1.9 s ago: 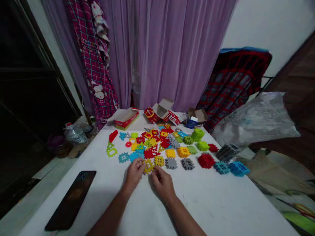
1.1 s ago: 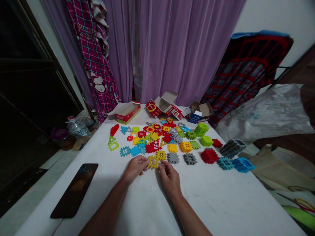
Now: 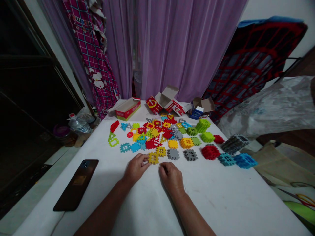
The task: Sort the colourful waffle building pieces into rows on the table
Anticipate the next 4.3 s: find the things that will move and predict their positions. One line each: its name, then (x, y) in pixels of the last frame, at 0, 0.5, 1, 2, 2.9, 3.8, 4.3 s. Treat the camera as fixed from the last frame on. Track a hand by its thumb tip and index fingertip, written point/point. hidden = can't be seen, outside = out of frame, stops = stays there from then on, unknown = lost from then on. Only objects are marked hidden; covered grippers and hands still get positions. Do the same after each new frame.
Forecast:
yellow waffle piece with holes: (153, 158) (159, 151) stops
left hand: (148, 163)/(149, 160) (154, 157)/(155, 153) (156, 155)/(157, 152) (156, 155)/(157, 152) (156, 155)/(157, 151) (147, 148)/(149, 144) (145, 145)/(146, 141)
right hand: (162, 167)/(160, 167) (165, 173)/(164, 176) (166, 171)/(165, 174) (215, 156)/(210, 164) (208, 154)/(205, 162) (200, 152)/(198, 161) (200, 151)/(199, 161)

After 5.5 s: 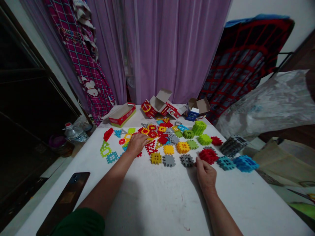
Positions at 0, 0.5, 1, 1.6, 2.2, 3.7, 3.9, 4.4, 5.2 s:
solid yellow waffle piece: (147, 140) (141, 146) (141, 152) (145, 157) (145, 157) (143, 159) stops
left hand: (148, 141)/(149, 138) (139, 144)/(140, 143) (144, 157)/(146, 156) (144, 164)/(146, 164) (138, 160)/(142, 150) (142, 163)/(144, 156) (143, 165)/(144, 157) (149, 152)/(150, 149) (149, 146)/(149, 145)

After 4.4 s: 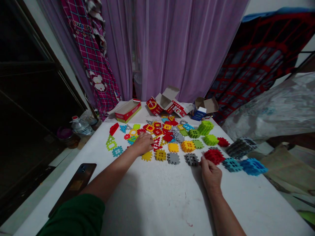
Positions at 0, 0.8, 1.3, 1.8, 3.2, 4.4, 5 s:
solid red waffle piece: hidden hidden hidden (167, 136) (160, 142) hidden (161, 143)
left hand: (153, 148)/(154, 146) (154, 142)/(153, 141) (144, 132)/(142, 130) (162, 142)/(162, 141) (159, 139)/(161, 139) (168, 144)/(167, 141) (161, 132)/(162, 132)

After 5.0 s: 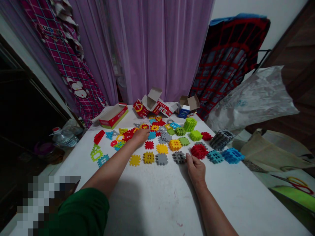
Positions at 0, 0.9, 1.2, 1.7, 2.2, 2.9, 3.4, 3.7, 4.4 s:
solid red waffle piece: (117, 158) (117, 158) (117, 158) (117, 159) (143, 143) (149, 144) (149, 144) (150, 141) (149, 145)
left hand: (148, 134)/(150, 135) (132, 136)/(134, 134) (117, 142)/(120, 140) (117, 164)/(118, 154) (142, 149)/(142, 139) (150, 150)/(147, 142) (148, 150)/(146, 144) (148, 147)/(146, 141) (148, 150)/(146, 143)

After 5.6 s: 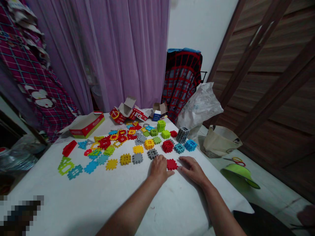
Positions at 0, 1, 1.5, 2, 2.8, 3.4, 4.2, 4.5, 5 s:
solid red waffle piece: (171, 165) (172, 164) (172, 164) (179, 160) (182, 158) (182, 159) stops
left hand: (173, 170)/(167, 162) (171, 169)/(168, 163) (171, 170)/(167, 162) (179, 165)/(175, 159) (180, 163)/(176, 157) (179, 164)/(177, 158) (151, 172)/(155, 171) (114, 170)/(119, 168) (107, 171)/(113, 170)
right hand: (179, 167)/(178, 159) (176, 170)/(173, 160) (176, 169)/(175, 159) (198, 155)/(197, 156) (197, 155)/(195, 156) (191, 157)/(190, 157) (185, 161)/(184, 159) (140, 169)/(139, 172) (127, 173)/(131, 180)

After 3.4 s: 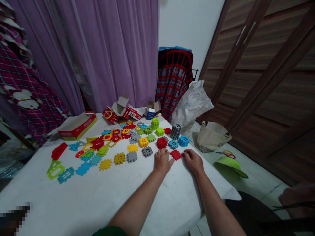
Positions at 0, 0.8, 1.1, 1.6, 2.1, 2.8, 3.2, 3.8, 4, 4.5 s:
pale blue waffle piece: (95, 160) (95, 160) (95, 160) (95, 160) (95, 160) (88, 176) stops
bright blue waffle piece: (84, 168) (84, 168) (84, 168) (84, 168) (84, 168) (82, 170) (83, 173) (81, 171) (92, 159) (117, 149)
left hand: (173, 160)/(171, 154) (145, 170)/(150, 169) (107, 170)/(113, 168) (101, 172)/(106, 171) (86, 175)/(81, 168) (77, 173)/(80, 171) (76, 176)/(78, 171) (82, 174)/(75, 168) (94, 162)/(87, 156) (120, 149)/(116, 149)
right hand: (184, 153)/(183, 152) (178, 156)/(177, 155) (134, 167)/(133, 170) (121, 173)/(126, 179) (123, 170)/(127, 175) (125, 169)/(129, 175) (124, 171)/(128, 176) (125, 172)/(128, 178) (126, 170)/(129, 176) (125, 169)/(129, 176)

